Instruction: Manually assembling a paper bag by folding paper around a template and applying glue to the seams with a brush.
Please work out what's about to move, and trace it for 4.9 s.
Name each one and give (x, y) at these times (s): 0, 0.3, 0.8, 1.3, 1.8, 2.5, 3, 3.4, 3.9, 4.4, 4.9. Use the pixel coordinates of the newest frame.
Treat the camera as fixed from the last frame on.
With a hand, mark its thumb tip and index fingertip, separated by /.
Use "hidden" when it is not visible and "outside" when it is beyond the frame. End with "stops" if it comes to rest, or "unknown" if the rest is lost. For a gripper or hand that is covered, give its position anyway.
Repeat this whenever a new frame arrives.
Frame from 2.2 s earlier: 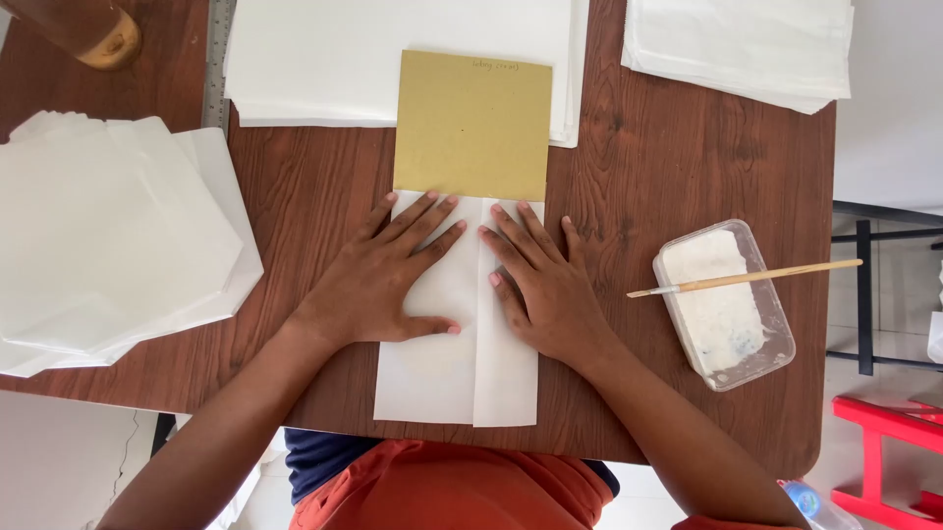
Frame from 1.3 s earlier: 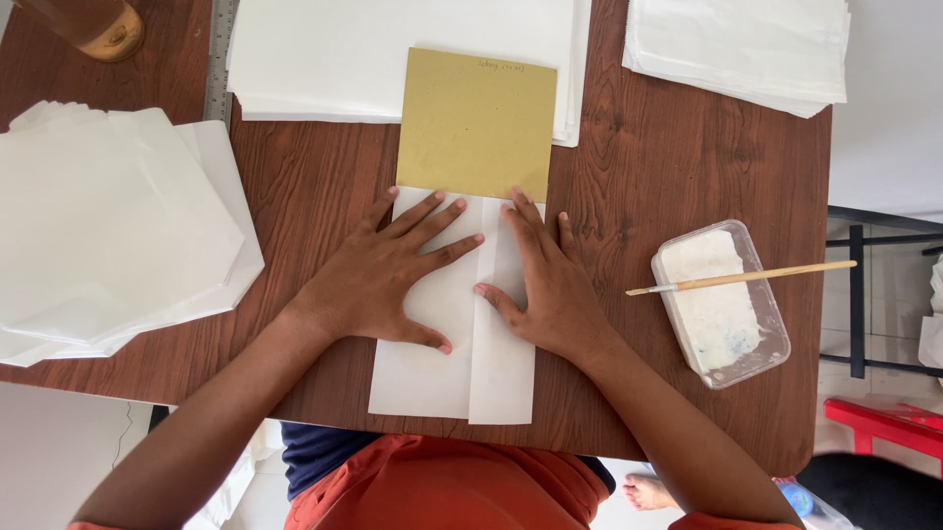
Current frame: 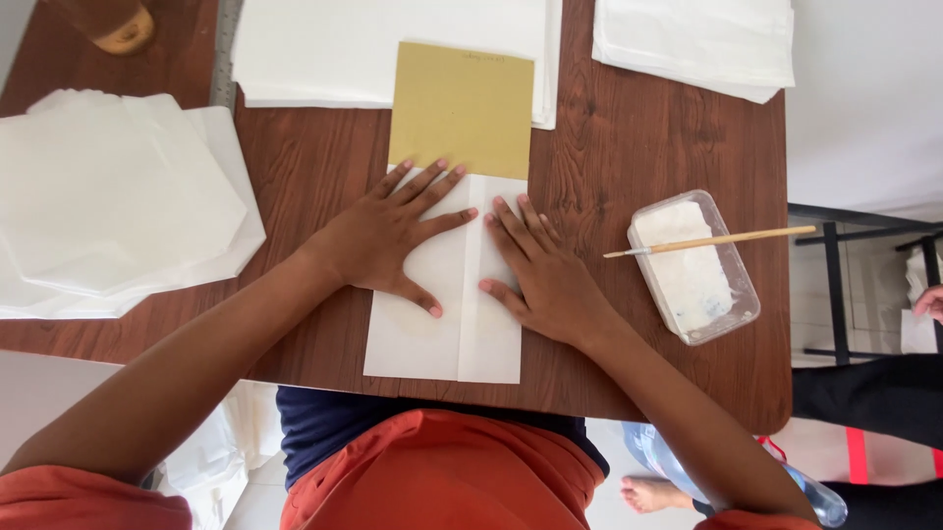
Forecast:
wooden glue brush: (710, 241) (710, 241) (710, 241) (710, 241) (710, 241) (710, 241) (710, 241) (710, 241) (710, 241) (706, 236) (914, 236)
folded white paper sheet: (448, 277) (447, 277) (450, 274) (448, 277) (450, 277) (447, 276) (445, 280) (449, 283) (469, 288) stops
left hand: (438, 318)/(478, 210) (443, 241)/(476, 212) (438, 241)/(462, 220) (437, 244)/(456, 217) (437, 244)/(458, 213) (435, 243)/(469, 199) (439, 241)/(466, 182) (436, 239)/(465, 173) (475, 255)/(467, 196) (486, 264)/(475, 194) (483, 260)/(474, 193)
right hand: (482, 284)/(489, 215) (453, 436)/(431, 350) (394, 450)/(359, 347) (472, 266)/(461, 225) (474, 314)/(470, 256) (446, 288)/(465, 216) (409, 473)/(398, 398) (491, 360)/(493, 350) (655, 335)/(644, 327) (769, 203)/(750, 222) outside/(909, 237)

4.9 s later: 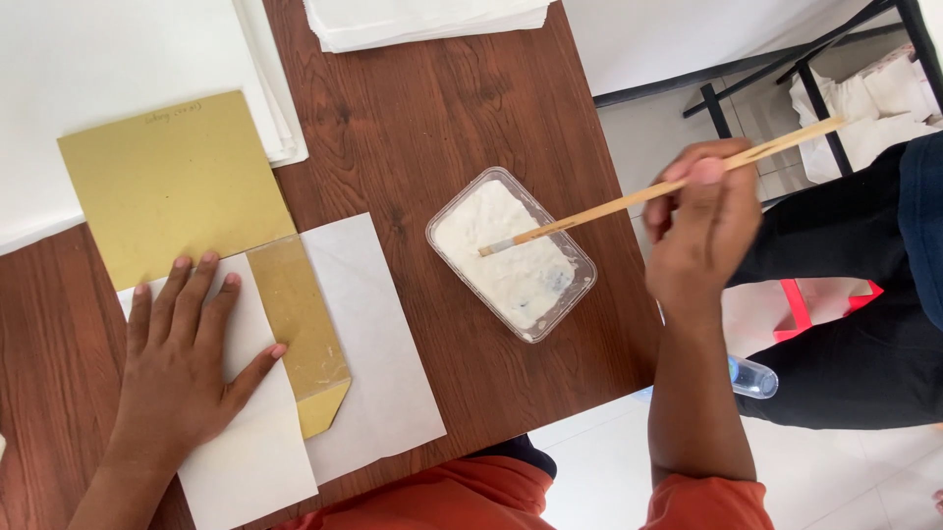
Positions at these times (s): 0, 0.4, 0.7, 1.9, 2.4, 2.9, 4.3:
wooden glue brush: (662, 188) (693, 187) (504, 247) (324, 206) (415, 314) (451, 327) (651, 268)
left hand: (276, 350)/(230, 281) (280, 340)/(224, 278) (317, 340)/(306, 247) (347, 311)/(322, 237) (350, 308)/(330, 238) (354, 306)/(335, 235) (352, 321)/(342, 247)
right hand: (713, 161)/(671, 177) (764, 147)/(724, 168) (632, 185)/(629, 190) (374, 152)/(405, 172) (435, 325)/(462, 320) (467, 320)/(480, 328) (794, 248)/(740, 252)

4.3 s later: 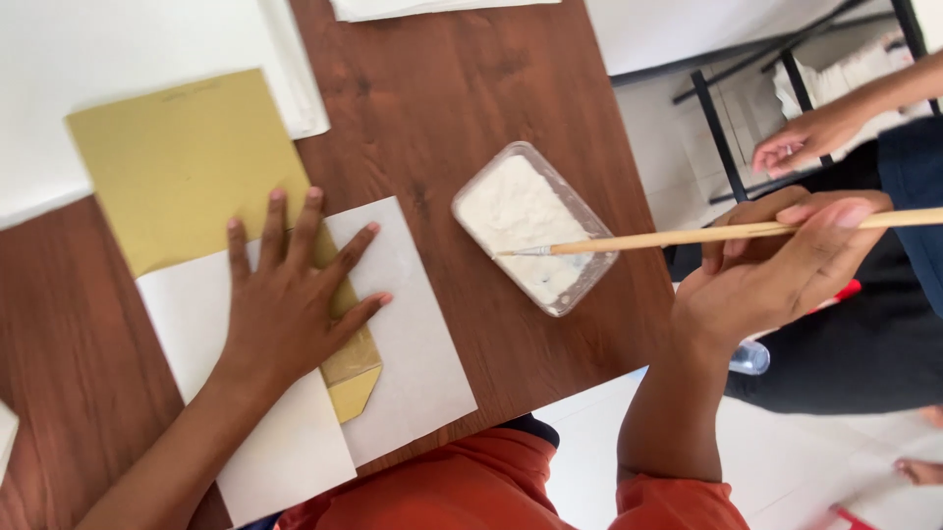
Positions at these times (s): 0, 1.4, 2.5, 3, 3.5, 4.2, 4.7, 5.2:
wooden glue brush: (722, 234) (521, 336) (557, 333) (487, 321) (555, 355) (502, 288) (524, 322) (726, 341)
left hand: (386, 299)/(375, 224) (385, 306)/(354, 223) (393, 309)/(357, 222) (392, 312)/(356, 221) (393, 312)/(357, 222) (392, 313)/(354, 223) (392, 311)/(357, 219) (393, 311)/(362, 218)
right hand: (860, 213)/(793, 221) (520, 334)/(536, 334) (579, 351)/(579, 315) (557, 278)/(477, 336) (577, 359)/(573, 340) (517, 297)/(523, 278) (539, 337)/(537, 311) (819, 328)/(826, 382)

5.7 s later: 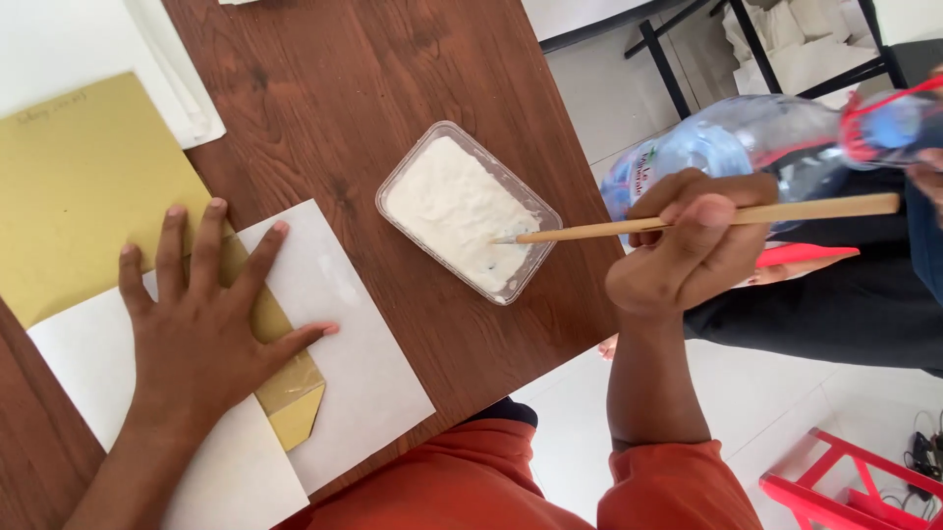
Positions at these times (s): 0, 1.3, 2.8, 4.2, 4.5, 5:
wooden glue brush: (695, 221) (475, 390) (663, 230) (453, 342) (472, 382) (468, 376)
left hand: (333, 329)/(276, 228) (343, 346)/(269, 225) (337, 352)/(270, 229) (335, 353)/(254, 231) stops
right hand: (715, 202)/(683, 210) (485, 406)/(489, 378) (705, 219)/(669, 222) (476, 363)/(478, 347) (520, 406)/(519, 385) (481, 394)/(488, 347)

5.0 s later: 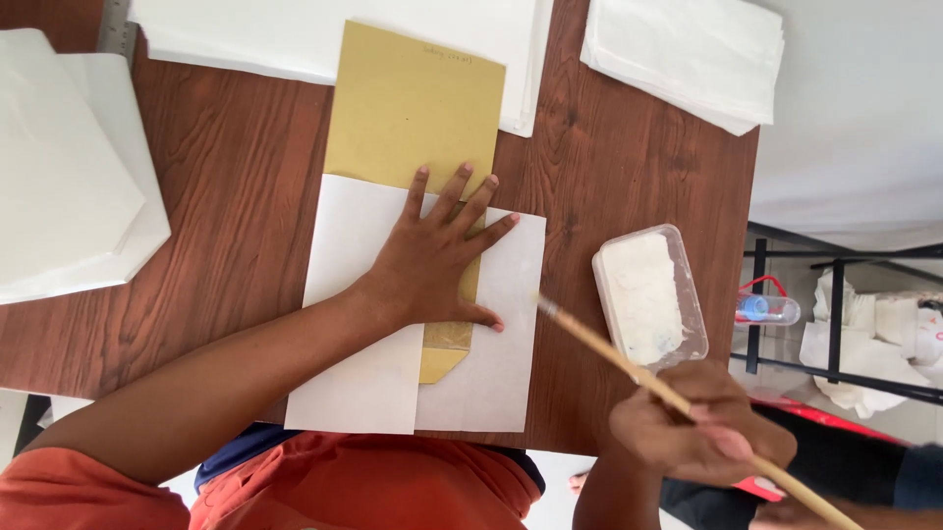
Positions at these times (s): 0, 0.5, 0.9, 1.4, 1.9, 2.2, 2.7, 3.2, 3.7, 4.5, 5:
wooden glue brush: (695, 417) (673, 399) (792, 483) (812, 497) (825, 485) (708, 467) (665, 460) (661, 445) (657, 459) (699, 491) (726, 387)
right hand: (734, 434)/(706, 406) (714, 425)/(704, 420) (855, 494)/(851, 510) outside/(815, 506) outside/(847, 507) (785, 518)/(742, 481) (715, 509)/(697, 479) (703, 482)/(680, 459) (690, 482)/(661, 460) (736, 522)/(701, 488) (759, 371)/(711, 380)

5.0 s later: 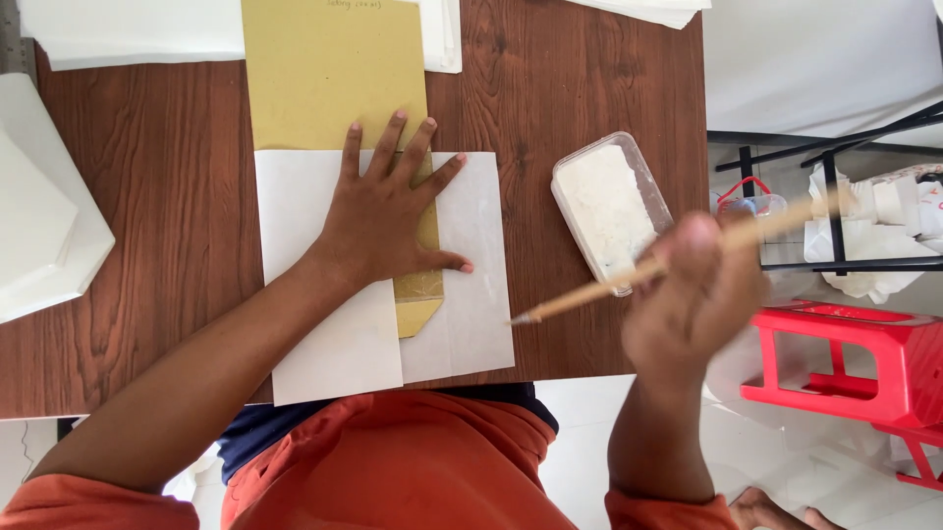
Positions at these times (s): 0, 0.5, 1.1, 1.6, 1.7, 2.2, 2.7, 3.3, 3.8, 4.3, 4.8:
wooden glue brush: (678, 259) (631, 323) (669, 355) (794, 324) (796, 334) (832, 318) (678, 376) (659, 379) (670, 400) (638, 386) (650, 365)
right hand: (702, 232)/(665, 259) (657, 330)/(643, 319) (711, 351)/(670, 351) (846, 330)/(789, 332) (840, 335)/(787, 336) (926, 330)/(854, 330) (737, 394)/(698, 383) (719, 400)/(684, 384) (741, 428)/(700, 399) (737, 442)/(698, 415) (703, 410)/(676, 387)

